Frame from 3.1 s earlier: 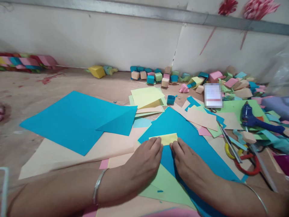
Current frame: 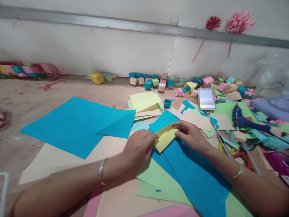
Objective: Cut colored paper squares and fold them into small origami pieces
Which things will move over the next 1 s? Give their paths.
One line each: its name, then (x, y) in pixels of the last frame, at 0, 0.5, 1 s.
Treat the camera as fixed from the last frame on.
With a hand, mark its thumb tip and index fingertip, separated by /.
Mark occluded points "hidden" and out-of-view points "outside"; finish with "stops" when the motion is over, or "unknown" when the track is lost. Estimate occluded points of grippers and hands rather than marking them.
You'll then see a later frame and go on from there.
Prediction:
left hand: (154, 140)/(157, 140) (151, 136)/(150, 137) (152, 144)/(163, 136)
right hand: (176, 132)/(173, 127) (180, 133)/(175, 140) (175, 138)/(167, 139)

